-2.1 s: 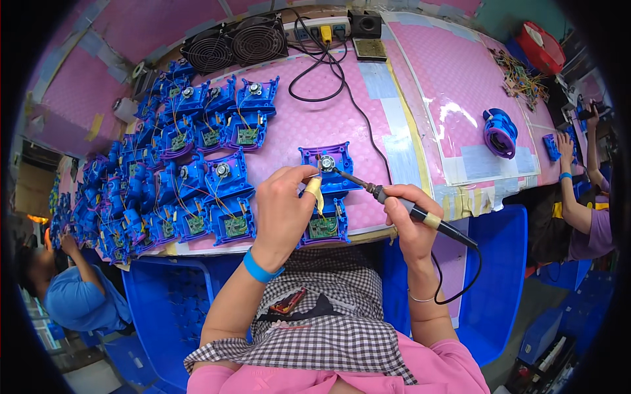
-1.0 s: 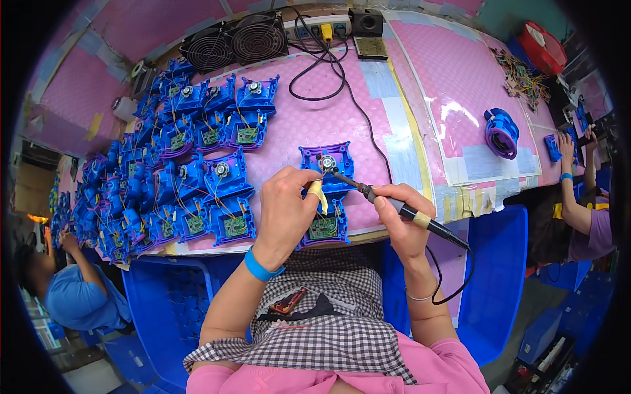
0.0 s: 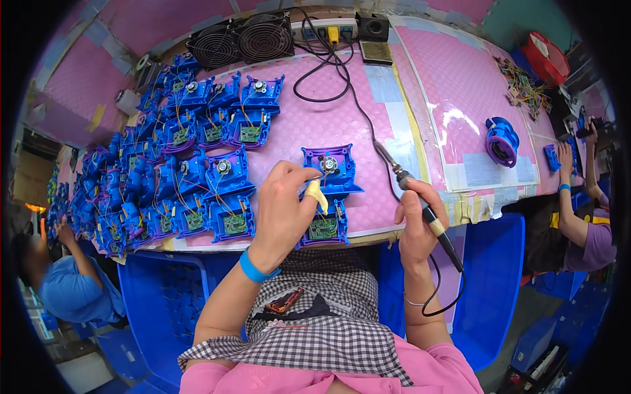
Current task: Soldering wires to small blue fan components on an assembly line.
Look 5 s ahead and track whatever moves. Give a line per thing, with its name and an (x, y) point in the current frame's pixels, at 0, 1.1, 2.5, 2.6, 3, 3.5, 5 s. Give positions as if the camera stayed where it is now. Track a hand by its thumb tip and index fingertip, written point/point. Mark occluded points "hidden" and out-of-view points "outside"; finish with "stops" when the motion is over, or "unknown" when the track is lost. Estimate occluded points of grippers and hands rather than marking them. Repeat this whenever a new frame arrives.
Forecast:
soldering iron: (419, 202) (452, 178) (414, 139) (410, 149) (362, 154) (441, 209) (414, 216)
blue wired housing assembly: (327, 193) (150, 180) stops
blue wired housing assembly: (502, 142) (502, 142) (345, 161) (339, 164) (324, 175) (328, 197) (333, 194)
left hand: (314, 185)/(315, 175) (157, 203)/(151, 184) (338, 204)/(318, 203) (333, 213)/(313, 216) (308, 242)/(293, 246) (289, 216)/(283, 202) (325, 188)/(330, 174)
right hand: (406, 194)/(406, 182) (449, 174)/(446, 160) (384, 131)/(400, 120) (378, 142)/(394, 135) (355, 156)/(351, 145) (437, 223)/(424, 200) (395, 209)/(397, 200)

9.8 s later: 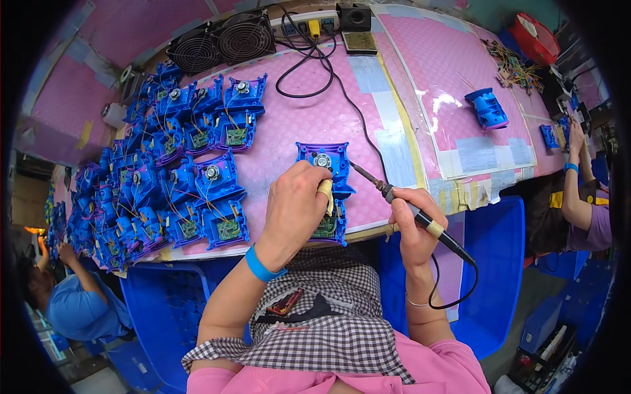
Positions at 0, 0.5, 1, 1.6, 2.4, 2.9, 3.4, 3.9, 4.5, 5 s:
soldering iron: (413, 212) (415, 208) (410, 210) (393, 210) (439, 199) (361, 204) (169, 122) (148, 106) (489, 125) (415, 155)
blue wired housing assembly: (324, 192) (321, 193) (322, 193) (322, 193) (323, 193) (318, 193) (139, 136) (115, 123) hidden hidden
blue wired housing assembly: (487, 108) (487, 108) (487, 108) (487, 108) (487, 108) (487, 108) (487, 108) (487, 108) (485, 108) (374, 131)
left hand: (323, 185)/(327, 175) (281, 181)/(274, 168) (303, 185)/(301, 174) (310, 183)/(313, 172) (309, 183)/(313, 173) (269, 188)/(279, 203) (292, 270)/(301, 264) (280, 270)/(298, 273) (241, 244)/(255, 253) (313, 242)/(316, 242)
right hand: (393, 203)/(395, 193) (392, 202)/(397, 190) (391, 202)/(390, 192) (366, 203)/(369, 191) (429, 191)/(428, 180) (336, 248)/(350, 214) (167, 167)/(165, 125) (132, 135)/(149, 118) (482, 111)/(497, 115) (388, 148)/(408, 132)

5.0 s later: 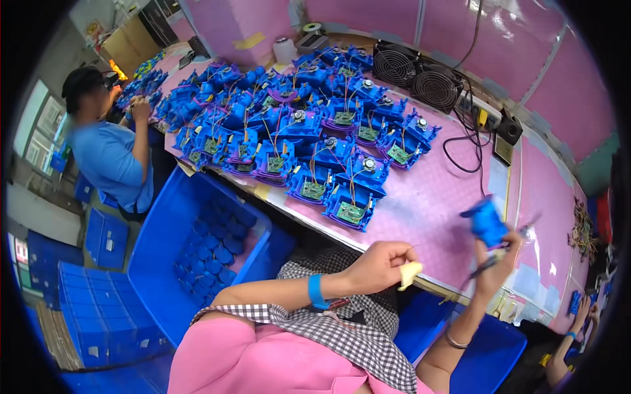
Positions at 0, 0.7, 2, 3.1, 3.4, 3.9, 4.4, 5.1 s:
soldering iron: (498, 254) (506, 205) (500, 274) (466, 280) (464, 276) stops
blue wired housing assembly: (486, 222) (468, 221) (429, 233) stops
left hand: (409, 269)/(409, 270) (441, 246)/(425, 240) (394, 212)/(399, 203) (415, 216)/(427, 211) (417, 215)/(427, 209) (420, 214)/(429, 208) (422, 216)/(430, 211) (423, 218)/(433, 212)
right hand: (485, 238)/(503, 236) (494, 211)/(505, 201) (498, 273)/(493, 262) (459, 265)/(460, 255) (457, 261)/(458, 251) stops

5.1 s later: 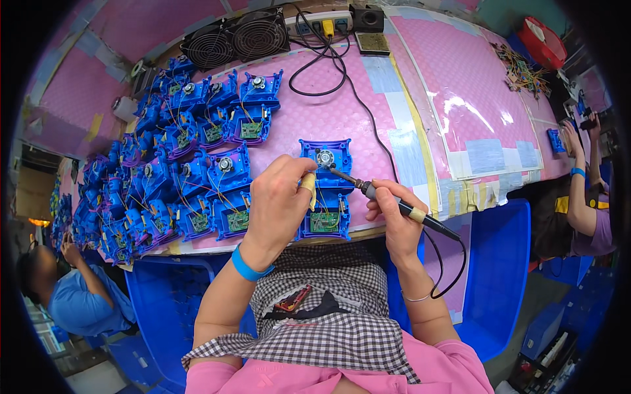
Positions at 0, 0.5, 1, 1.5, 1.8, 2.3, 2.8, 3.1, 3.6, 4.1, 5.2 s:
soldering iron: (396, 203) (409, 195) (407, 196) (411, 196) (407, 198) (405, 199) (409, 201) stops
left hand: (308, 177)/(312, 166) (324, 177)/(327, 167) (328, 174)/(333, 164) (318, 168)/(308, 152) (321, 179)/(321, 168) (323, 182)/(326, 173) (323, 181)/(325, 172) (322, 181)/(325, 171) (322, 182)/(324, 173) (297, 185)/(303, 170) (301, 170)/(308, 152)
right hand: (379, 191)/(374, 180) (390, 187)/(389, 176) (386, 189)/(385, 178) (392, 187)/(390, 176) (387, 189)/(386, 177) (386, 191)/(385, 181) stops

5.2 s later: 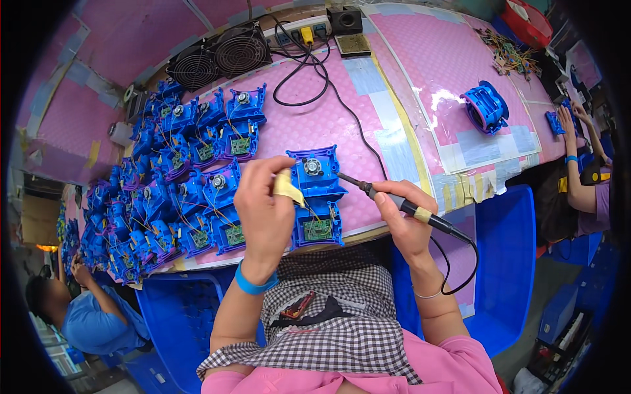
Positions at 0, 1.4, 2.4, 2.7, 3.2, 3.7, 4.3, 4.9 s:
left hand: (289, 181)/(294, 163) (314, 191)/(318, 181) (313, 191)/(318, 180) (313, 191)/(318, 180) (297, 184)/(292, 172) (303, 189)/(303, 178) unknown
right hand: (378, 194)/(377, 184) (379, 193)/(378, 183) (382, 193)/(381, 182) (384, 195)/(383, 184) (376, 202)/(377, 186) (361, 201)/(362, 187) stops

